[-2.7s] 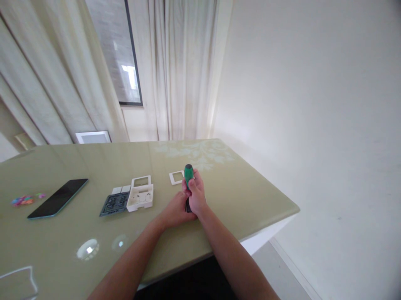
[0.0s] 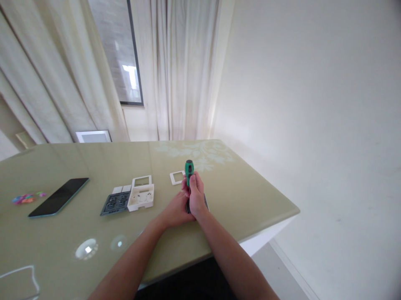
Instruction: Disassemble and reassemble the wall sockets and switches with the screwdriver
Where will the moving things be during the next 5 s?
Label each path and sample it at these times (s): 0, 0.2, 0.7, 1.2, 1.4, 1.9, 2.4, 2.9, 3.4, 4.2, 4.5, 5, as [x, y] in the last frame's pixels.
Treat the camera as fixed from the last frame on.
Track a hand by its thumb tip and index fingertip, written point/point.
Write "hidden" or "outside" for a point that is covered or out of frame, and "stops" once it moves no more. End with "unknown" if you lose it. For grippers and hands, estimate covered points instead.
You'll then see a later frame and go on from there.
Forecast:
green-handled screwdriver: [189, 175] [191, 174] [193, 177] [191, 173] [193, 176] [194, 172] [192, 175] [193, 176] [211, 162] [208, 171] [206, 171] [209, 174]
dark socket module with white face: [190, 206] [190, 206] [190, 206] [190, 206] [190, 206] [191, 206] [190, 206] [190, 207] [198, 202] stops
right hand: [192, 174]/[186, 178] [190, 175]/[186, 178] [196, 174]/[187, 178] [189, 175]/[189, 175] [196, 174]/[188, 176] [193, 174]/[189, 176] [196, 174]/[187, 176] [196, 174]/[187, 177] [215, 157]/[207, 159] [212, 161]/[202, 167] [210, 162]/[201, 169] [214, 165]/[199, 175]

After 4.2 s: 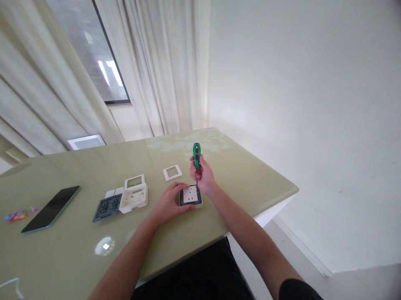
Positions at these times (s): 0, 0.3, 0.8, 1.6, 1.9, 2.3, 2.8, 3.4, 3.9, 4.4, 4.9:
green-handled screwdriver: [197, 163] [195, 164] [197, 167] [194, 169] [193, 170] [198, 167] [187, 175] [186, 174] [183, 176] [185, 172] [208, 164]
dark socket module with white face: [190, 195] [189, 194] [189, 195] [188, 197] [188, 197] [189, 198] [190, 201] stops
white socket back box: [195, 206] [193, 205] [195, 205] [196, 208] [196, 208] [196, 209] hidden hidden hidden hidden [195, 217]
left hand: [193, 205]/[190, 187] [191, 204]/[190, 186] [191, 204]/[188, 185] [193, 207]/[189, 187] [193, 207]/[189, 187] [194, 209]/[192, 187] [198, 208]/[193, 184] [199, 209]/[193, 184] [198, 209]/[192, 185] [199, 209]/[194, 186] [189, 218]/[194, 197]
right hand: [200, 152]/[191, 160] [198, 153]/[190, 162] [201, 157]/[188, 168] [198, 157]/[186, 166] [199, 158]/[189, 164] [203, 156]/[194, 161] [191, 163]/[184, 168] [192, 165]/[183, 169] [185, 170]/[178, 174] [188, 164]/[179, 167] [212, 150]/[206, 151]

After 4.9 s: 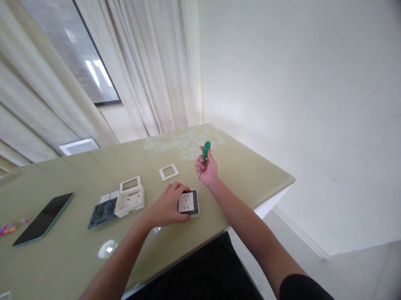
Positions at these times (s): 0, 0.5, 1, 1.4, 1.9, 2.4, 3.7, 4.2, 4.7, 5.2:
green-handled screwdriver: [204, 161] [201, 161] [199, 162] [199, 162] [198, 164] [185, 159] [182, 159] [182, 160] [182, 158] [188, 154]
dark socket module with white face: [187, 203] [185, 203] [183, 196] [183, 197] [182, 197] [178, 198] [178, 200] [177, 199] [177, 198] [175, 195]
white socket back box: [194, 215] [195, 213] [194, 202] [194, 206] [192, 206] [187, 197] [178, 184] [177, 183] [176, 183] [173, 188]
left hand: [187, 216]/[191, 194] [188, 217]/[187, 194] [188, 208]/[188, 184] [188, 209]/[187, 185] [187, 207]/[184, 186] [182, 205]/[178, 186] [181, 207]/[176, 187] [181, 206]/[175, 187] [182, 205]/[174, 187] [179, 202]/[170, 184]
right hand: [207, 146]/[201, 148] [204, 149]/[198, 150] [201, 149]/[196, 151] [203, 150]/[197, 150] [202, 149]/[196, 153] [187, 145]/[179, 150] [188, 152]/[181, 159] [191, 148]/[179, 164] [187, 150]/[183, 161] [192, 144]/[193, 155]

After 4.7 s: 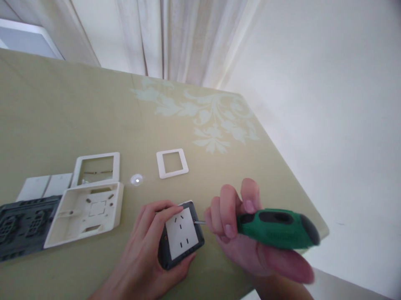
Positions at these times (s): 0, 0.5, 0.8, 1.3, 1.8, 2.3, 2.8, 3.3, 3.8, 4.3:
green-handled screwdriver: [257, 227] [261, 202] [254, 204] [228, 196] [227, 196] [209, 191] [211, 189] [209, 187] [211, 182] [199, 212]
dark socket module with white face: [182, 234] [182, 232] [172, 223] [133, 199] [143, 205] [150, 208] stops
white socket back box: [187, 203] [183, 222] [181, 234] stops
small metal screw: hidden hidden hidden [131, 221] [134, 227] [141, 228] [144, 228] [145, 230] [144, 230] hidden
small metal screw: hidden hidden hidden [137, 184] [150, 188] hidden hidden hidden hidden hidden
left hand: [187, 245]/[182, 210] [184, 242]/[177, 208] [176, 237]/[171, 200] [110, 195]/[126, 174] [123, 198]/[144, 176] [131, 196]/[156, 180] [129, 196]/[155, 180] [130, 196]/[155, 180] [131, 196]/[155, 180] [128, 196]/[152, 179]
right hand: [334, 268]/[241, 212] [310, 202]/[269, 205] [280, 166]/[256, 183] [235, 162]/[226, 179] [237, 162]/[222, 182] [220, 190]/[213, 185] [224, 183]/[216, 182] [221, 180]/[217, 179] [221, 174]/[218, 174] [206, 211]/[198, 208]

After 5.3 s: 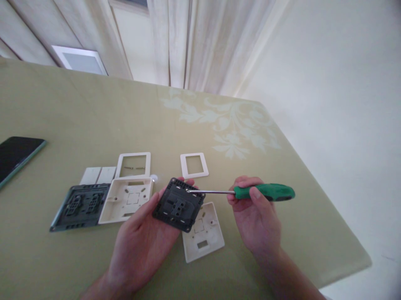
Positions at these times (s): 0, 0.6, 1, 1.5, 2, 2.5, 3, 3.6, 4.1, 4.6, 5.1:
green-handled screwdriver: [241, 193] [259, 208] [230, 215] [226, 210] [234, 203] [237, 204] [261, 202] [261, 196] [259, 193] [250, 190] [208, 203]
dark socket module with white face: [179, 205] [180, 207] [185, 215] [185, 215] [199, 194] [202, 204] [238, 172] [241, 168] [238, 167] [217, 182] [192, 192]
small metal screw: hidden hidden hidden hidden hidden hidden [195, 221] hidden hidden hidden [195, 170]
left hand: [161, 192]/[182, 179] [162, 192]/[182, 179] [165, 198]/[190, 185] [165, 199]/[185, 189] [183, 203]/[187, 190] [188, 211]/[185, 206] [199, 214]/[202, 218] [205, 191]/[202, 192] [195, 160]/[189, 160] [220, 185]/[215, 174] [186, 201]/[196, 195]
right hand: [249, 187]/[242, 187] [251, 178]/[252, 200] [203, 220]/[205, 209] [204, 208]/[205, 213] [219, 192]/[218, 195] [229, 200]/[222, 196] [259, 179]/[248, 180] [262, 174]/[250, 177] [259, 171]/[247, 174] [234, 179]/[229, 181] [219, 227]/[222, 215]

